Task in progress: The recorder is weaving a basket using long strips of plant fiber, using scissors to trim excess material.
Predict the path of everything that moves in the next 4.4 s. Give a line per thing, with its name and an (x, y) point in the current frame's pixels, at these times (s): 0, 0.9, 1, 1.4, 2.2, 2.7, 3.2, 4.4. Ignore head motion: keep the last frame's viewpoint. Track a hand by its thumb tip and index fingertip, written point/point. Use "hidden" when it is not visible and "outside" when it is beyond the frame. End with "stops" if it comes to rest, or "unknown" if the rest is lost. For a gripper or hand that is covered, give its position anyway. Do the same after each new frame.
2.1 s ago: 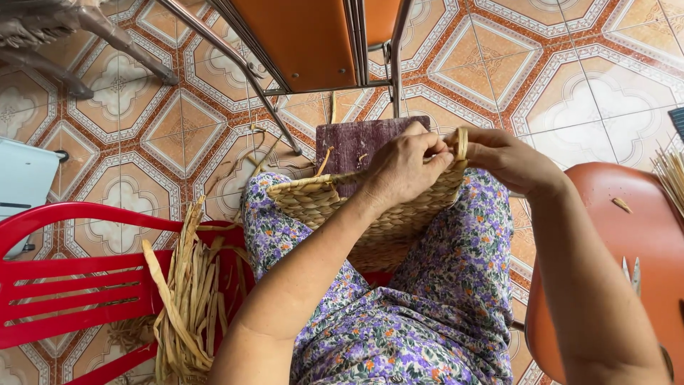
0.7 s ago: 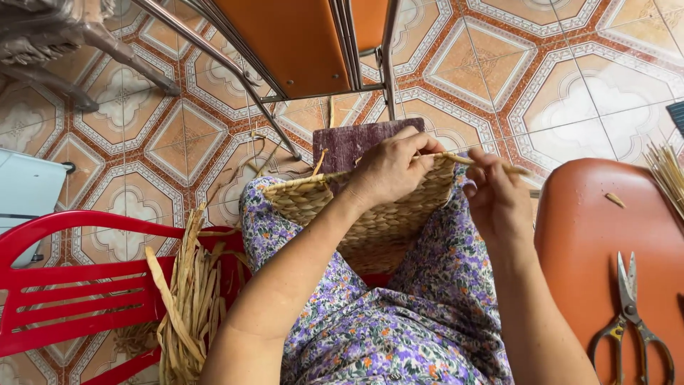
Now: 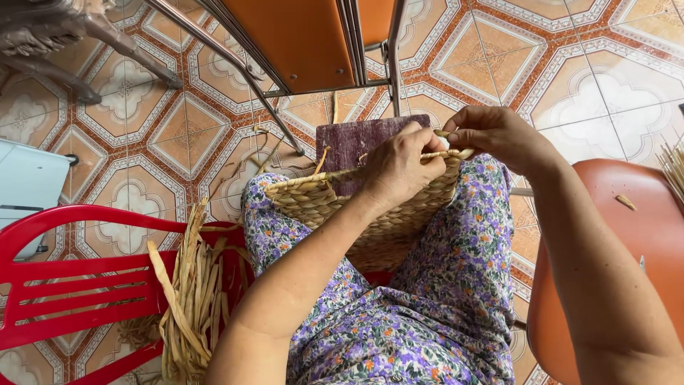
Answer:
right hand: (454, 133)/(444, 131) (450, 144)/(440, 146) (450, 144)/(441, 146) (454, 141)/(444, 144) (460, 146)/(453, 144) (442, 173)/(449, 173) (445, 171)/(450, 177) (446, 168)/(454, 175)

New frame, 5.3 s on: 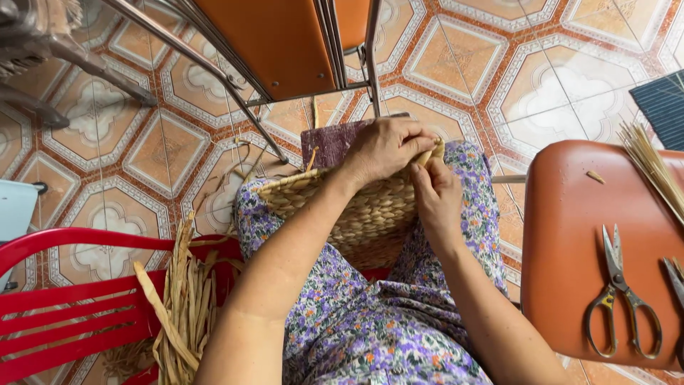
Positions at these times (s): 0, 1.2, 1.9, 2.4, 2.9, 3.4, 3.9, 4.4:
scissors with black and yellow handles: (619, 288) (619, 288) (627, 281) (638, 274) (501, 201) (457, 169) (459, 167) (455, 190)
tan fiber strip: (427, 155) (447, 168) (428, 167) (427, 169) (418, 166) (418, 165) (421, 164) hidden
left hand: (429, 141)/(428, 139) (425, 168)/(422, 145) (405, 161)/(395, 161) (421, 182)/(414, 180) (412, 173)/(402, 176) (416, 173)/(407, 176) (418, 173)/(409, 176) (406, 174)/(404, 170)
right hand: (414, 164)/(416, 180) (454, 167)/(452, 160) (615, 321)/(631, 309) (656, 306)/(669, 285) (506, 227)/(519, 188) (454, 184)/(463, 151) (457, 184)/(464, 149) (464, 201)/(465, 169)

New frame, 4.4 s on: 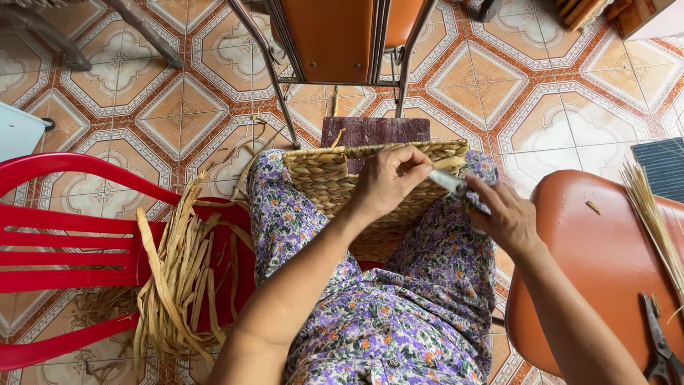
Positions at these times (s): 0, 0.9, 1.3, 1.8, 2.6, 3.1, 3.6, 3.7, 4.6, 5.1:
woven fiber basket panel: (369, 200) (382, 202) (374, 203) (378, 172) (391, 182) (377, 202) (367, 192) stops
scissors with black and yellow handles: (466, 192) (615, 295) (615, 295) (615, 295) (615, 295) (617, 290) (620, 292) (620, 291) (593, 300) (454, 284)
left hand: (425, 166)/(423, 162) (435, 165)/(430, 151) (385, 171)/(381, 138) (277, 120)/(282, 119) (338, 88)/(342, 70) (357, 119)/(356, 127) (415, 240)/(426, 228) (421, 241)/(425, 230) (426, 224)/(415, 222) (429, 227)/(421, 223)
right hand: (469, 207)/(478, 176) (497, 180)/(499, 160) (451, 167)/(448, 156) (481, 149)/(472, 136) (565, 193)/(544, 156) (589, 309)/(607, 304) (596, 330)/(624, 329) (596, 331)/(626, 328) (596, 338)/(620, 318) (460, 316)/(473, 280)

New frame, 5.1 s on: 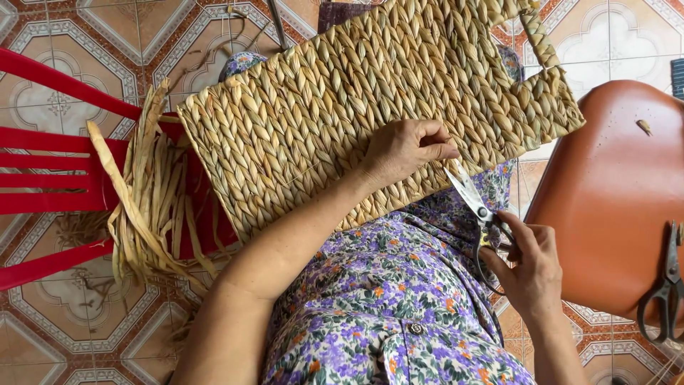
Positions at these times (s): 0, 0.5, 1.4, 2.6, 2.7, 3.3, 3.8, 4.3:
scissors with black and yellow handles: (486, 219) (485, 221) (463, 220) (433, 198) (396, 193) (346, 173) (331, 139) (327, 138)
left hand: (457, 154)/(446, 149) (427, 130)/(422, 130) (436, 177)/(428, 173) (320, 177)/(301, 169) (316, 176)/(300, 172) (202, 110)/(182, 89) (290, 95)/(291, 91) (285, 75)/(280, 83)
right hand: (481, 252)/(502, 214) (483, 254)/(496, 219) (465, 251)/(475, 213) (460, 233)/(461, 184) (433, 227)/(427, 179) (397, 201)/(385, 159) (381, 172)/(374, 128) (378, 172)/(370, 127)

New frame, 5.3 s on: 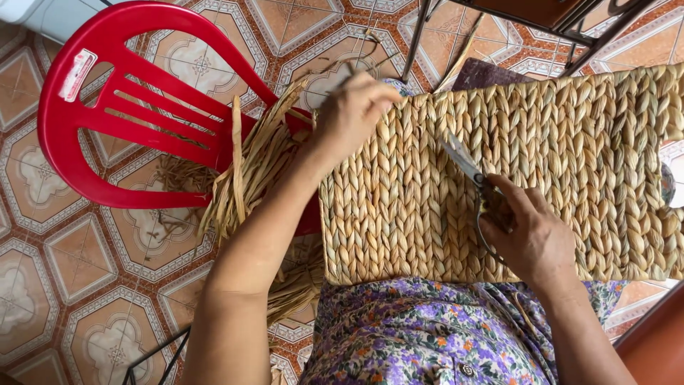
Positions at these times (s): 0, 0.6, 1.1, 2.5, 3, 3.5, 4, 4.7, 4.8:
scissors with black and yellow handles: (481, 182) (458, 183) (456, 186) (448, 157) (416, 163) (366, 149) (378, 160) (392, 229) (384, 230)
left hand: (385, 94)/(388, 92) (421, 133)/(411, 134) (390, 89)/(386, 89) (369, 98)/(358, 96) (334, 147)/(315, 137) (312, 117)/(303, 121) (300, 122)/(294, 120) (345, 210)/(338, 207) (343, 213)/(336, 209)
right hand: (481, 223)/(494, 180) (460, 222)/(470, 178) (458, 222)/(465, 181) (454, 184)/(458, 154) (427, 194)/(427, 155) (378, 185)/(373, 141) (388, 187)/(383, 155) (414, 257)/(395, 216) (408, 257)/(388, 214)

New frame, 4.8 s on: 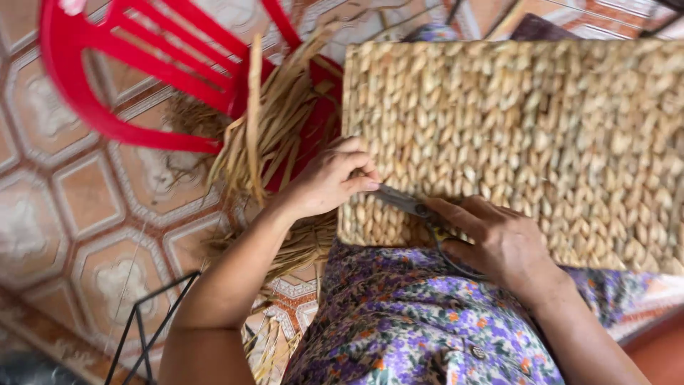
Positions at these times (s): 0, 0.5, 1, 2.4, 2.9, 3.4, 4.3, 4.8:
woven fiber basket panel: (513, 152) (513, 152) (521, 156) (574, 144) (519, 168) (573, 177) stops
scissors with black and yellow handles: (424, 213) (422, 227) outside outside outside outside outside outside
left hand: (379, 189)/(372, 183) (372, 177)/(367, 175) (418, 237)/(427, 225) outside (558, 41)/(565, 39) outside outside outside
right hand: (447, 245)/(432, 196) (441, 261)/(432, 209) outside outside outside outside outside outside

